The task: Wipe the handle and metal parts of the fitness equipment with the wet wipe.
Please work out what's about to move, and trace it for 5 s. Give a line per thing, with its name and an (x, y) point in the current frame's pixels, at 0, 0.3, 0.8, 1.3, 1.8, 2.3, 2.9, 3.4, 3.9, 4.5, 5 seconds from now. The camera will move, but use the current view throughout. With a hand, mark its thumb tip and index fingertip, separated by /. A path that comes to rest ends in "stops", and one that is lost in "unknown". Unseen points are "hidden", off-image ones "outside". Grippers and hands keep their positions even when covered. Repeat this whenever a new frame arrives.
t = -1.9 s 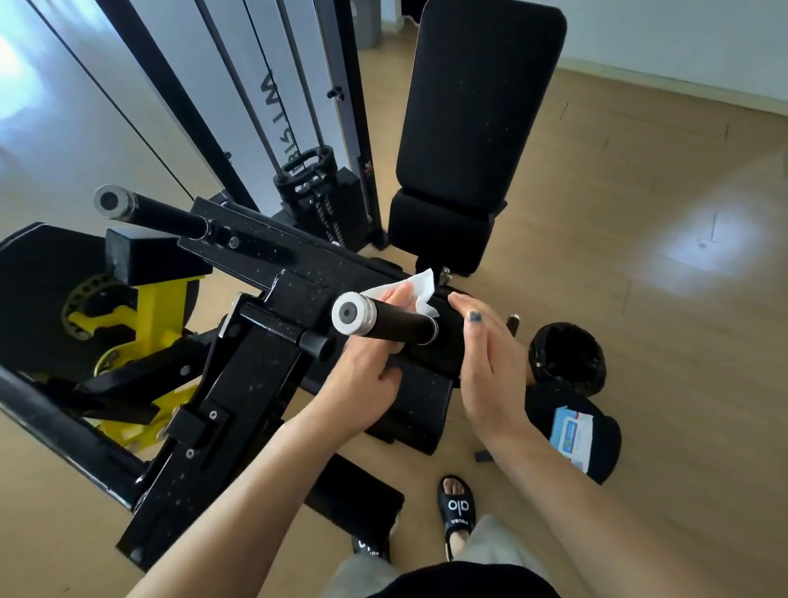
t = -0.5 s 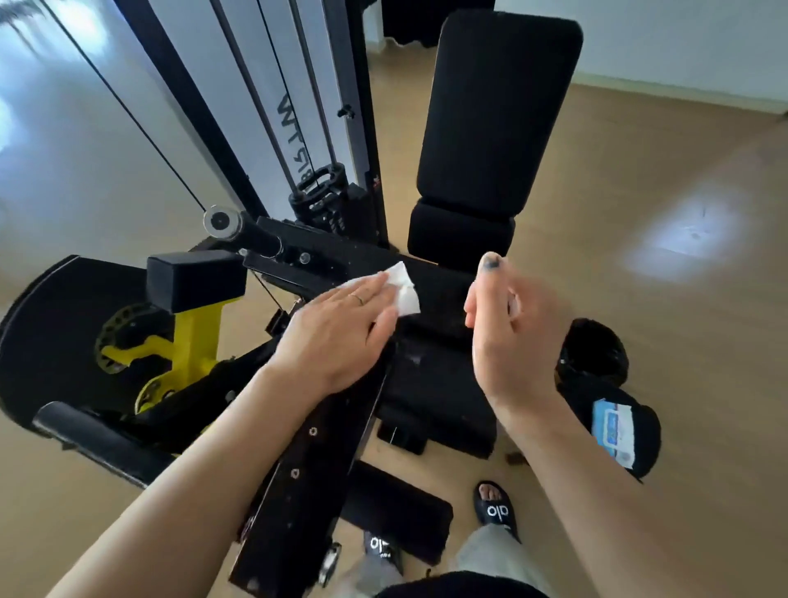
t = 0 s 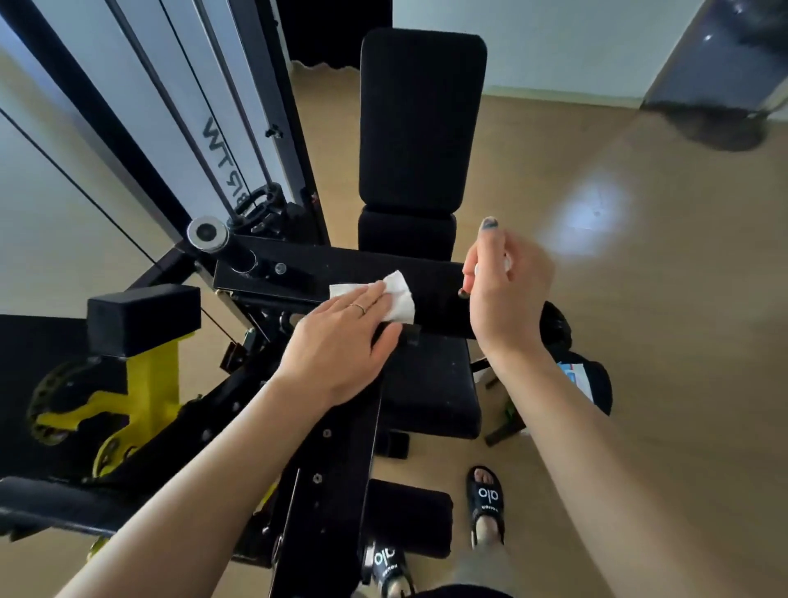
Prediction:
white wet wipe: (384, 297) (395, 302) (383, 275) (316, 249) (362, 293) (357, 307) (365, 327) (379, 332) (369, 332) (339, 327) (314, 286)
left hand: (394, 322)/(391, 294) (417, 329)/(404, 312) (381, 290)/(376, 259) (321, 257)/(317, 236) (376, 317)/(383, 293) (345, 318)/(350, 321) (361, 349)/(379, 348) (359, 345)/(371, 343) (347, 345)/(364, 341) (315, 341)/(335, 339) (307, 274)/(310, 271)
right hand: (492, 223)/(469, 276) (499, 223)/(468, 275) (498, 230)/(469, 278) (496, 238)/(472, 281) (498, 238)/(471, 280) (501, 242)/(468, 280) (499, 245)/(471, 281) (496, 246)/(474, 280) (494, 241)/(471, 277) (495, 237)/(474, 279) (364, 270)/(373, 304)

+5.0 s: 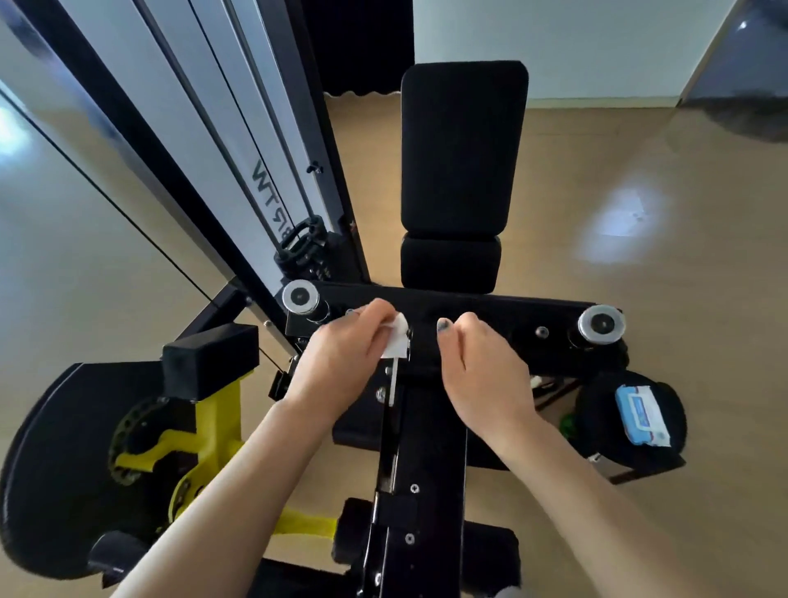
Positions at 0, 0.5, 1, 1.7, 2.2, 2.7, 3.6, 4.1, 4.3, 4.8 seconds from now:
white wet wipe: (393, 335) (366, 325) (358, 335) (305, 318) (317, 282) (288, 300) (292, 314) (293, 293) (294, 290) (303, 298)
left hand: (385, 324)/(388, 320) (348, 356)/(368, 322) (342, 363)/(356, 330) (301, 316)/(305, 310) (310, 304)/(317, 280) (285, 296)/(292, 293) (282, 310)/(294, 296) (337, 298)/(316, 281) (336, 275)/(318, 285) (340, 288)/(327, 299)

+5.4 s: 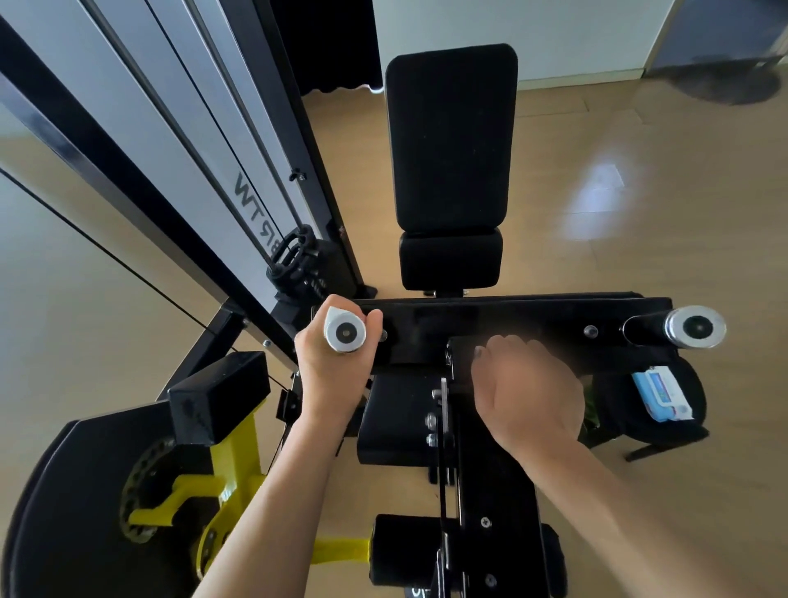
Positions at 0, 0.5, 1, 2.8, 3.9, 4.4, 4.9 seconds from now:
white wet wipe: (331, 321) (332, 321) (334, 330) (421, 364) (626, 407) (555, 386) (652, 375)
left hand: (376, 312)/(363, 324) (375, 312)/(360, 326) (377, 316)/(360, 324) (423, 336)/(412, 348) (520, 368)/(501, 350) (454, 382)/(444, 389) (461, 380)/(449, 398)
right hand: (491, 343)/(495, 367) (490, 344)/(494, 367) (491, 344)/(497, 367) (490, 345)/(492, 363) (653, 406)/(647, 401) (552, 392)/(548, 364) (654, 372)/(646, 401)

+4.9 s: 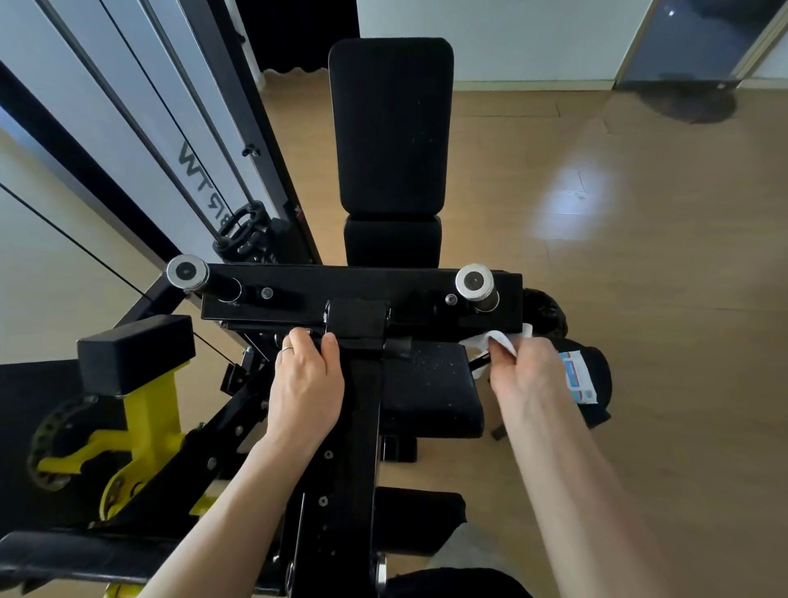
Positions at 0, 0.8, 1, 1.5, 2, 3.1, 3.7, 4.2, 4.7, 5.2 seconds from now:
white wet wipe: (499, 340) (418, 333) (441, 339) (343, 378) (330, 400) (353, 466) (346, 521) (315, 576) (335, 556) (311, 584)
left hand: (328, 335)/(319, 352) (320, 341)/(325, 352) (311, 337)/(309, 319) (300, 397)/(300, 395) (300, 411)/(285, 429) (304, 408)/(287, 426) (294, 457)/(289, 475) (291, 460)/(287, 482) (291, 460)/(289, 481) (286, 466)/(303, 466)
right hand: (501, 338)/(491, 363) (435, 338)/(423, 333) (456, 364)/(448, 332) (361, 421)/(331, 397) (324, 464)/(317, 398) (323, 526)/(340, 462) (306, 596)/(329, 525) outside/(296, 587) outside/(313, 566) outside

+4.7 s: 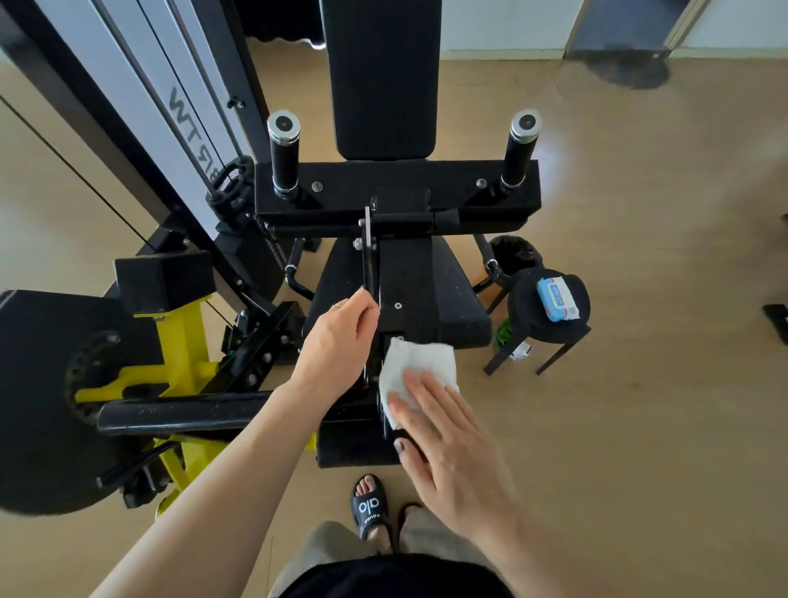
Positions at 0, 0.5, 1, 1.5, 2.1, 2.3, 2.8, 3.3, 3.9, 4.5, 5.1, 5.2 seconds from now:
white wet wipe: (417, 377) (399, 404) (321, 390) (350, 390) (359, 398) (322, 399) (342, 401) (363, 393) (369, 398) (360, 396) (322, 402) (263, 405)
left hand: (371, 306)/(371, 323) (366, 314)/(377, 316) (294, 375)/(305, 354) (360, 407)/(344, 382) (358, 442)/(346, 383) (292, 446)/(305, 383) (328, 412)/(327, 391) (360, 438)/(352, 391) (375, 388)/(354, 394) (365, 423)/(337, 389) (331, 423)/(313, 394) (275, 426)/(258, 394)
right hand: (406, 435)/(398, 390) (395, 479)/(385, 428) (333, 459)/(298, 406) (413, 358)/(434, 326) stops

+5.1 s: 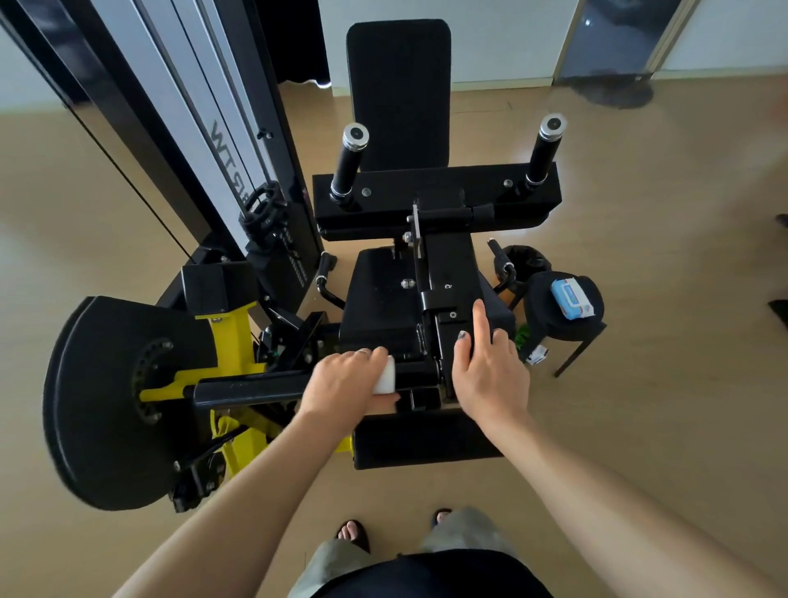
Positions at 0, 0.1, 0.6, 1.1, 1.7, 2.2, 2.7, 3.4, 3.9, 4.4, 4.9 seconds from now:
white wet wipe: (384, 375) (332, 380) (339, 381) (304, 385) (247, 387) (228, 433) (255, 419) (293, 426) (241, 421) (204, 369) (253, 370)
left hand: (393, 394)/(376, 368) (343, 398)/(327, 370) (347, 404)/(332, 375) (310, 396)/(297, 365) (267, 391)/(250, 367) (212, 419)/(224, 428) (213, 403)/(242, 395) (267, 410)/(273, 395) (233, 418)/(238, 395) (192, 388)/(209, 377) (243, 364)/(240, 386)
right hand: (467, 331)/(486, 299) (468, 333)/(485, 301) (350, 344)/(358, 347) (346, 345)/(358, 378) (274, 349)/(300, 383) (275, 349)/(298, 382) (279, 349)/(299, 380) (283, 349)/(296, 375) (280, 349)/(297, 378) (279, 353)/(294, 385) (277, 351)/(291, 386)

